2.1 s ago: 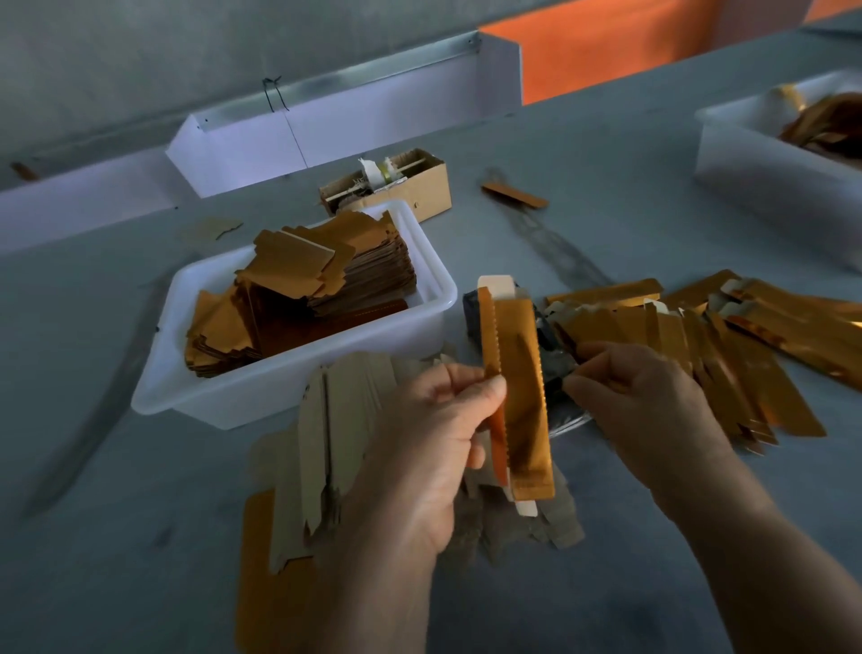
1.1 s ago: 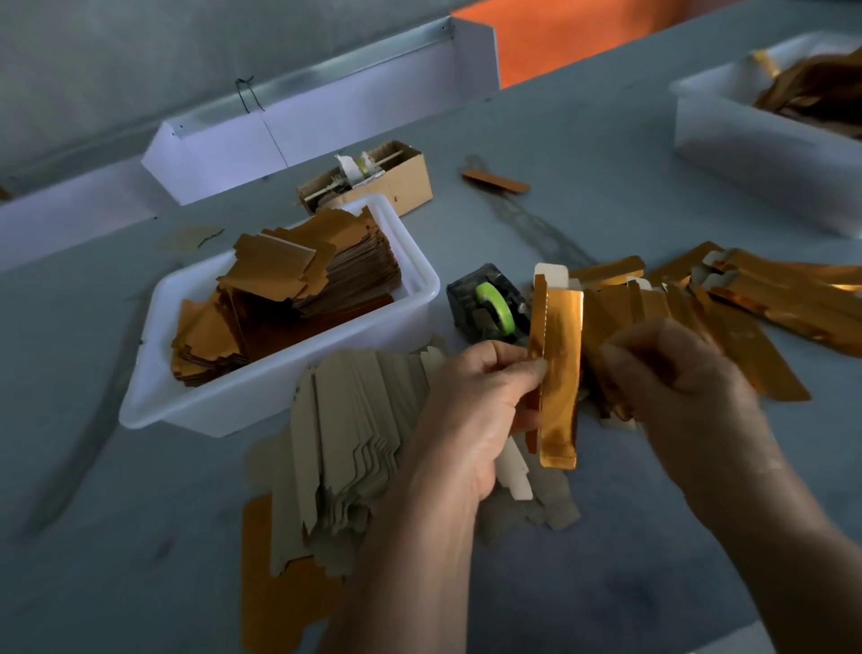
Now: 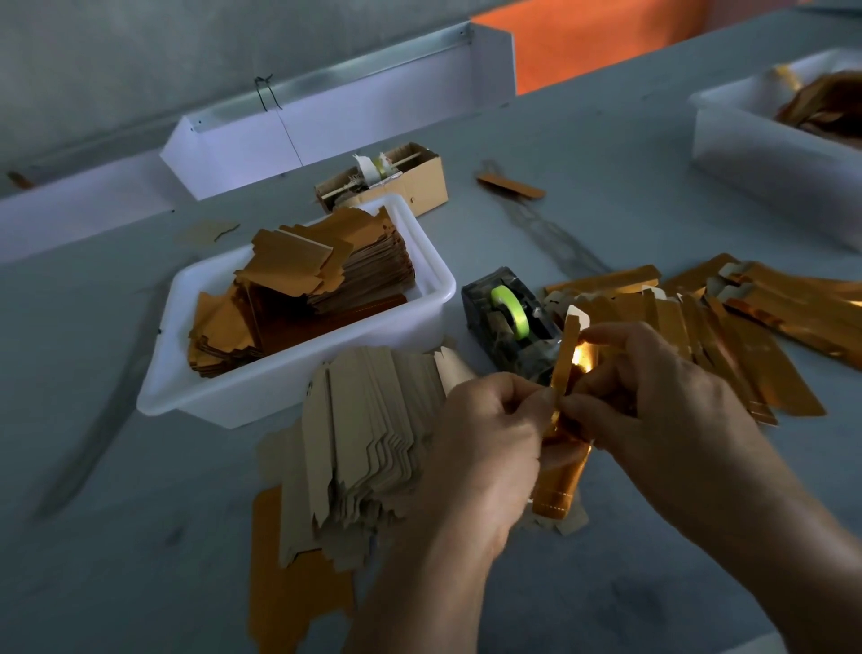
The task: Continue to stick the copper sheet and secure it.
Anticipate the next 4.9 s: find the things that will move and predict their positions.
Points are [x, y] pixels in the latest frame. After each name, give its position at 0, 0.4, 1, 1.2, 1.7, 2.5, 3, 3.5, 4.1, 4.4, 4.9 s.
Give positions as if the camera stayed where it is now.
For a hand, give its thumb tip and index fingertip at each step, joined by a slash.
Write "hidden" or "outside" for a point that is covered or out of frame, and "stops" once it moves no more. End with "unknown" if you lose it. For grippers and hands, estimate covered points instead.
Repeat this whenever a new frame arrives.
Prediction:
copper foil carton sheet: [567, 409] [566, 375] [627, 323] [656, 319] [662, 343] stops
copper foil carton sheet: hidden hidden [488, 423] [488, 423] [483, 428] [485, 414] [472, 418] [480, 426] [495, 439] [501, 445] [511, 440]
left hand: [552, 387]/[570, 404] [544, 362]/[561, 386] [449, 348]/[412, 351] [487, 398]/[405, 374] [442, 395]/[432, 354] [451, 356]/[408, 344] [489, 401]/[463, 365] [494, 404]/[477, 376] [499, 413]/[507, 403] [504, 417]/[502, 399] [502, 396]/[497, 382]
right hand: [553, 391]/[568, 325] [534, 380]/[606, 338] [637, 304]/[620, 289] [665, 313]/[673, 297] [514, 472]/[505, 477] [518, 439]/[492, 423] [518, 439]/[483, 439] [485, 434]/[509, 412] [518, 419]/[522, 398] [517, 414]/[497, 408] [509, 399]/[507, 385]

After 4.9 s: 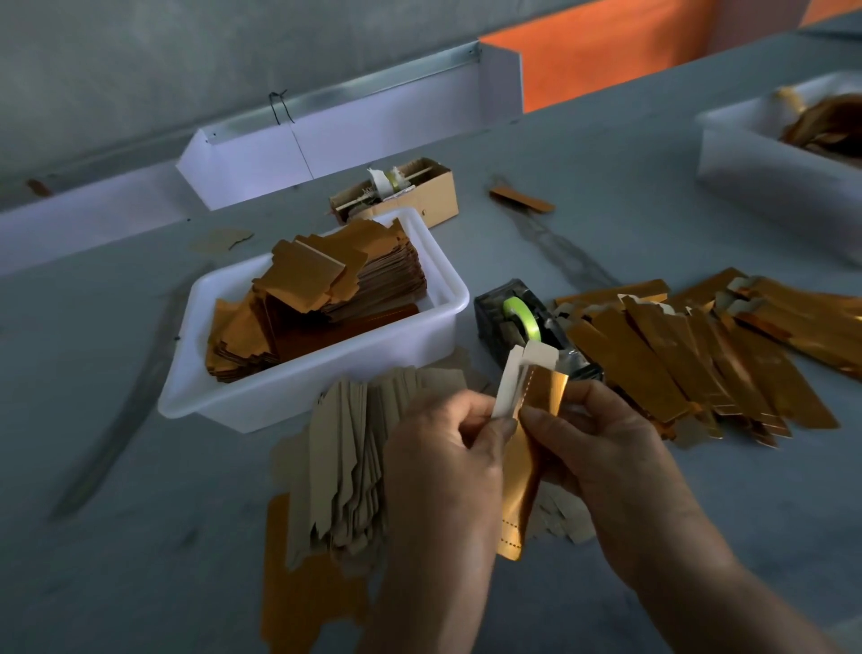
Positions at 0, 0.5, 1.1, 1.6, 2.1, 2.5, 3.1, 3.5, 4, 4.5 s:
copper foil carton sheet: [525, 448] [544, 425] [507, 409] [501, 404] [501, 403] [561, 382] [584, 382] [586, 387] [578, 420] [576, 423]
left hand: [517, 404]/[512, 390] [541, 520]/[528, 447] [504, 409]/[507, 410] [494, 409]/[499, 407] [495, 405]/[498, 406] [549, 376]/[552, 383] [573, 374]/[574, 375] [576, 379]/[576, 380] [580, 407]/[586, 406] [561, 400]/[578, 415]
right hand: [524, 408]/[521, 393] [539, 396]/[515, 404] [596, 346]/[589, 352] [554, 360]/[558, 369] [577, 354]/[574, 366] [579, 386]/[580, 398] [589, 388]/[591, 399] [631, 393]/[621, 389] [573, 412]/[572, 322] [562, 406]/[576, 324]

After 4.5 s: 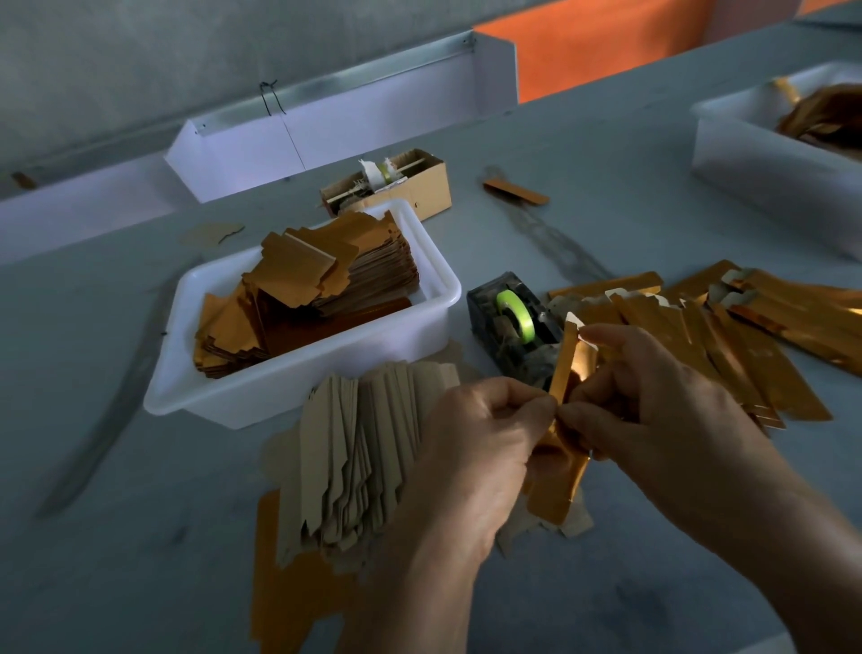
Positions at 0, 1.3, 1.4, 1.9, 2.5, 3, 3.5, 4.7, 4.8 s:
copper foil carton sheet: [567, 418] [674, 354] [682, 363] [682, 363] [682, 363] hidden hidden hidden hidden
copper foil carton sheet: hidden hidden hidden hidden hidden hidden [325, 410] [492, 427] [492, 433]
left hand: [553, 395]/[569, 410] [407, 384]/[424, 381] [408, 383]/[423, 380] [407, 387]/[421, 382] [405, 395]/[419, 387] [354, 389]/[321, 370] [347, 424]/[349, 430] [499, 415]/[477, 388] [502, 422]/[481, 392]
right hand: [554, 401]/[568, 317] [699, 318]/[696, 312] [619, 404]/[596, 397] [513, 524]/[519, 425] [539, 541]/[534, 487] [497, 487]/[502, 430] [487, 491]/[495, 430] [537, 441]/[514, 445] [533, 443]/[517, 445]

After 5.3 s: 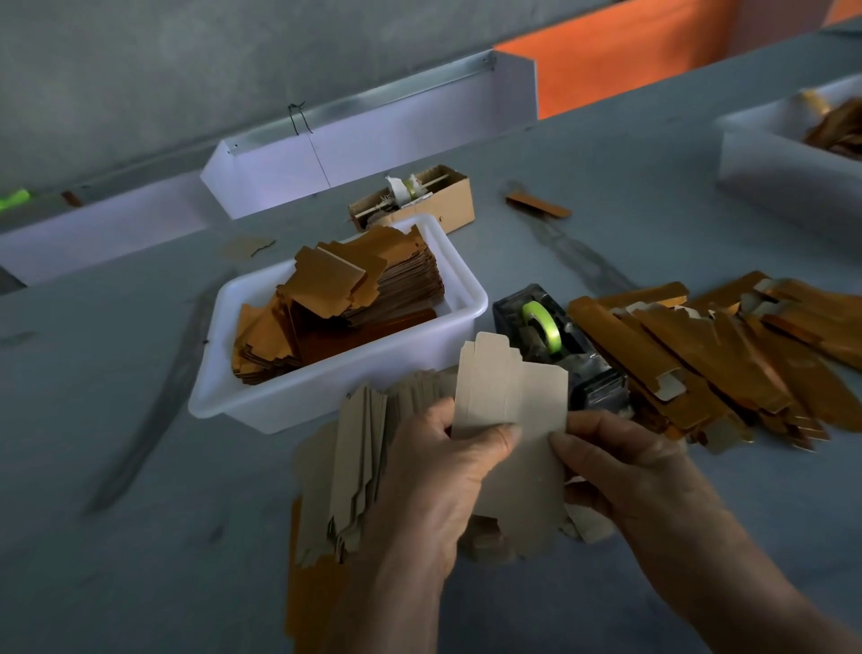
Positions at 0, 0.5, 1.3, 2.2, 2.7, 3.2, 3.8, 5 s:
copper foil carton sheet: [513, 437] [507, 437] [555, 476] [572, 423] [581, 451] [516, 411] [530, 409] [602, 399]
left hand: [521, 424]/[505, 404] [529, 421]/[523, 418] [555, 446]/[546, 436] [578, 559]/[566, 485] [564, 434]/[574, 443] [503, 404]/[515, 414] [514, 397]/[521, 408] [587, 389]/[590, 399]
right hand: [549, 442]/[536, 442] [541, 462]/[535, 436] [551, 431]/[523, 418] [543, 414]/[535, 431] [574, 392]/[552, 416] [578, 362]/[583, 372] [593, 365]/[593, 384] [606, 401]/[615, 414]

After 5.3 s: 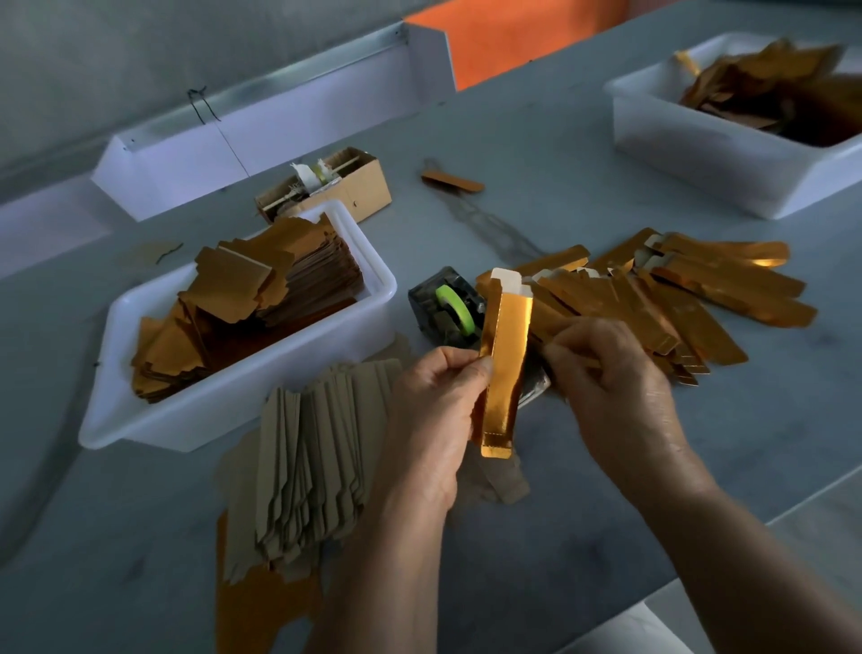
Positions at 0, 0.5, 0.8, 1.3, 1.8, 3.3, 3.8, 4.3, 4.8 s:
copper foil carton sheet: [504, 364] [499, 385] [490, 392] [489, 391] [480, 363] [475, 325] [594, 307] [585, 303] [585, 303]
copper foil carton sheet: hidden hidden hidden hidden hidden hidden hidden [294, 388] [439, 360]
left hand: [491, 353]/[498, 362] [499, 365]/[501, 373] [496, 374]/[501, 379] [486, 377]/[501, 388] [471, 351]/[481, 356] [367, 378]/[366, 386] [262, 438]/[272, 442] [302, 391]/[297, 396] [477, 398]/[470, 359]
right hand: [551, 347]/[548, 354] [507, 386]/[479, 334] [494, 391]/[500, 291] [485, 383]/[501, 309] [473, 366]/[517, 317] [498, 333]/[485, 303] [599, 283]/[616, 265] [551, 309]/[540, 293] [467, 393]/[439, 383]

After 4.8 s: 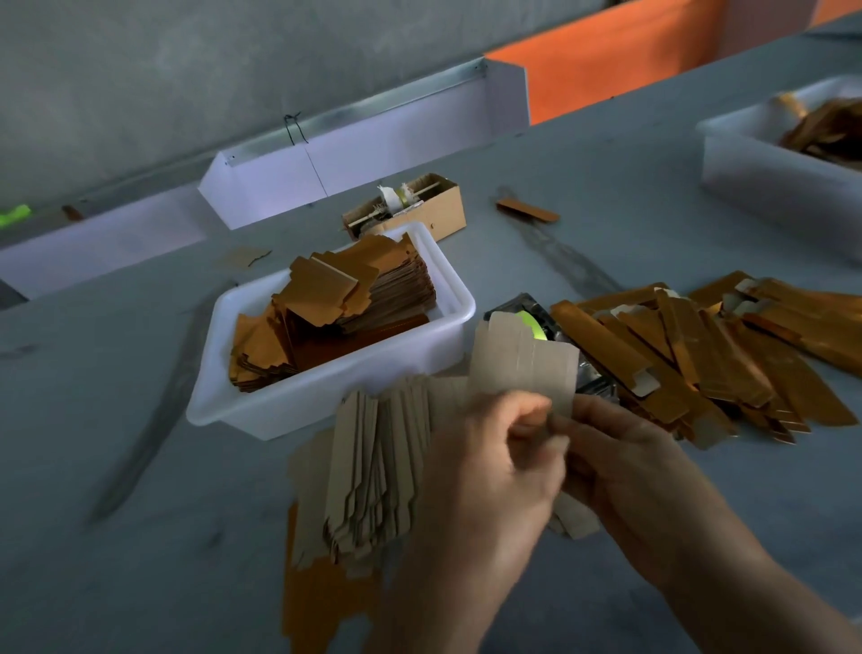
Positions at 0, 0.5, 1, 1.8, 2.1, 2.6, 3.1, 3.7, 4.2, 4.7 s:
copper foil carton sheet: [523, 384] [508, 420] [504, 430] [544, 464] [544, 451] [567, 414] [552, 433] [522, 432] [518, 433] [586, 401]
left hand: [560, 426]/[555, 387] [526, 412]/[494, 399] [520, 416]/[512, 415] [541, 431]/[535, 435] [529, 415]/[519, 402] [564, 520]/[553, 467] [548, 432]/[543, 429] [511, 418]/[513, 427] [508, 419]/[508, 425] [576, 387]/[571, 398]
right hand: [546, 421]/[519, 407] [537, 435]/[517, 430] [523, 434]/[531, 428] [548, 427]/[530, 428] [541, 420]/[536, 406] [541, 411]/[528, 418] [566, 370]/[543, 399] [563, 378]/[568, 384] [590, 374]/[594, 384] [590, 400]/[593, 406]

